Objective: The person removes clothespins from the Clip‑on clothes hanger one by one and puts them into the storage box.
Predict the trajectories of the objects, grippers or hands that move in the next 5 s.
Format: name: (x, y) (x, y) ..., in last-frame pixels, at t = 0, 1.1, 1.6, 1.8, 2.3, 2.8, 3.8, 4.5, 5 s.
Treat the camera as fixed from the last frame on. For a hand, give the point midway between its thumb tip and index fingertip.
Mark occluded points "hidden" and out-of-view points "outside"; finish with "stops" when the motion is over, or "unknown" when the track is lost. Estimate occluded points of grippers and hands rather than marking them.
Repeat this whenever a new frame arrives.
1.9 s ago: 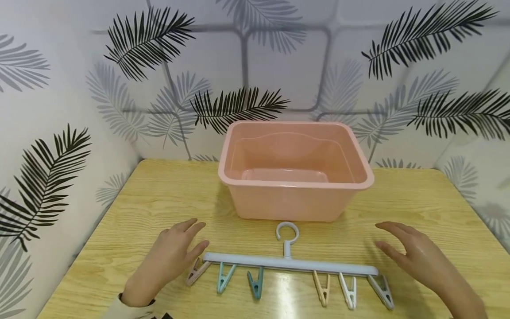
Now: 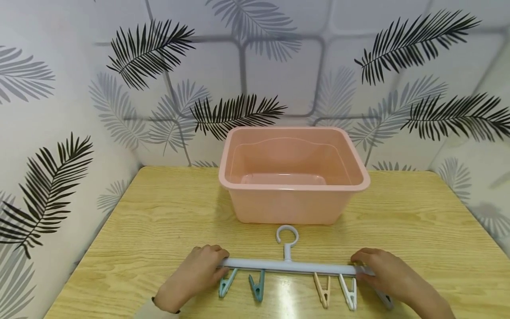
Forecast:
light blue clip-on clothes hanger: (288, 265) (286, 262) (287, 257) (287, 252) (287, 238) (285, 214) (269, 195) (269, 196) (265, 194)
gray clothespin: (386, 300) (385, 300) (368, 277) (369, 271) (378, 255) (375, 235) (366, 213) (383, 212) (388, 207)
white clothespin: (350, 293) (348, 291) (343, 276) (344, 273) (349, 260) (347, 239) (336, 215) (334, 216) (330, 212)
pale yellow clothespin: (323, 291) (322, 289) (316, 277) (316, 272) (319, 258) (317, 236) (304, 215) (302, 217) (299, 214)
left hand: (232, 256) (231, 254) (229, 252) (228, 247) (240, 231) (243, 212) (228, 195) stops
right hand: (346, 265) (346, 264) (350, 256) (352, 250) (358, 233) (359, 213) (355, 210) (362, 210) (368, 203)

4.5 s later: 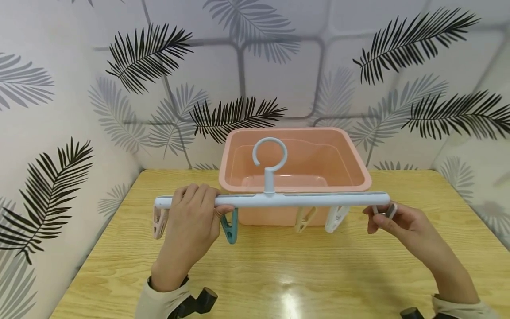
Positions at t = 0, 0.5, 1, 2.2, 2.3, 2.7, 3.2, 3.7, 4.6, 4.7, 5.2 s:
gray clothespin: (385, 213) (390, 208) (402, 210) (404, 209) (413, 208) (396, 210) (389, 224) (408, 216) (397, 174) (392, 172) (374, 164)
white clothespin: (335, 219) (331, 215) (339, 216) (337, 223) (345, 223) (340, 218) (333, 216) (335, 218) (333, 226) stops
right hand: (364, 211) (369, 204) (382, 206) (383, 213) (387, 207) (380, 210) (376, 232) (399, 216) (390, 178) (386, 176) (372, 168)

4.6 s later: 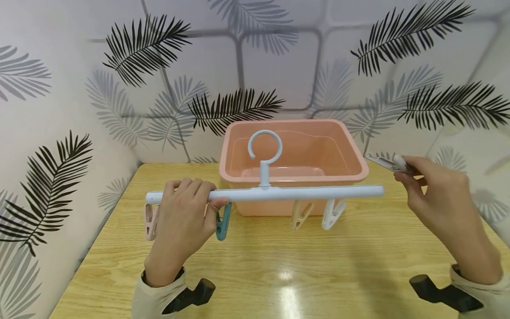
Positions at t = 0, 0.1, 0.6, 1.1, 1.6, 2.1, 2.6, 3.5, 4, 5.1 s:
light blue clip-on clothes hanger: (265, 193) (266, 194) (266, 194) (267, 195) (268, 195) (274, 191) (279, 186) stops
gray clothespin: (393, 164) (388, 162) (370, 155) (361, 148) (347, 141) hidden hidden hidden hidden hidden
white clothespin: (331, 214) (332, 216) (332, 215) (332, 214) (332, 215) (339, 212) (345, 207) (341, 205) (342, 209) (367, 204)
pale yellow clothespin: (300, 214) (301, 216) (300, 215) (302, 215) (302, 216) (308, 212) (313, 208) stops
left hand: (224, 192) (224, 192) (224, 192) (227, 192) (227, 192) (233, 190) (238, 185) (236, 184) (237, 185) (235, 191)
right hand: (386, 168) (382, 166) (368, 159) (361, 153) (346, 148) (370, 144) (396, 160) (375, 195) (338, 202) (353, 202)

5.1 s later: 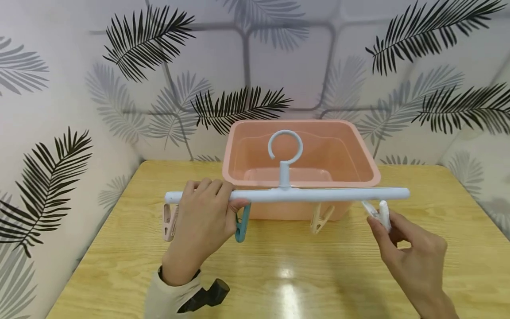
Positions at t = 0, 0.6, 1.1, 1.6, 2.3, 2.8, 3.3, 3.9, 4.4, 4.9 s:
white clothespin: (380, 215) (375, 219) (384, 225) (383, 225) (390, 203) (388, 189) (386, 179) (383, 175) (379, 173) (379, 163)
right hand: (365, 212) (363, 220) (372, 223) (377, 221) (383, 203) (385, 190) (384, 179) (379, 176) (377, 175) (374, 163)

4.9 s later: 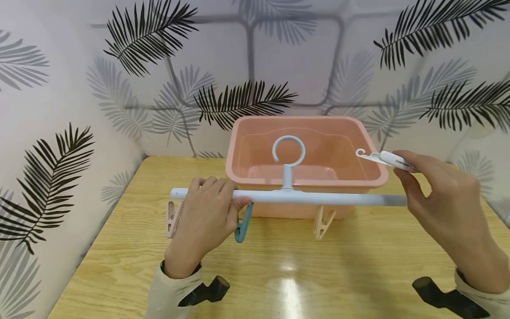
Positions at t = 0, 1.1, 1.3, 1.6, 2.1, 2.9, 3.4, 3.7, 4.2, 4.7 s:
white clothespin: (388, 159) (382, 146) (380, 146) (376, 143) (356, 140) (316, 168) stops
right hand: (383, 160) (381, 151) (381, 149) (376, 146) (356, 145) (341, 140) (355, 145) (363, 150) (369, 161) (366, 196)

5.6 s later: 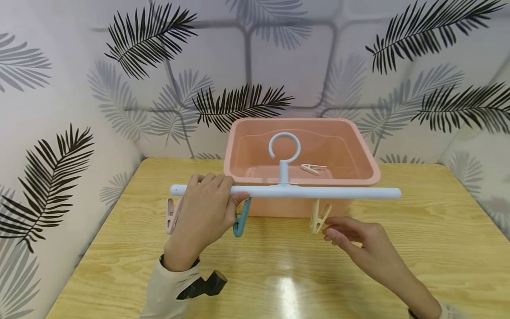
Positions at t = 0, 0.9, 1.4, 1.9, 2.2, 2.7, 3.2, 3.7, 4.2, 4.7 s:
light blue clip-on clothes hanger: (284, 191) (290, 192) (290, 195) (297, 198) (291, 194) stops
pale yellow clothespin: (319, 217) (336, 217) (343, 216) (347, 217) (347, 216) (349, 215) (350, 220) (352, 221) (353, 218) (364, 205)
right hand: (322, 222) (322, 213) (329, 219) (340, 223) (338, 224) (341, 225) (341, 223) (341, 221) (344, 217) (354, 208)

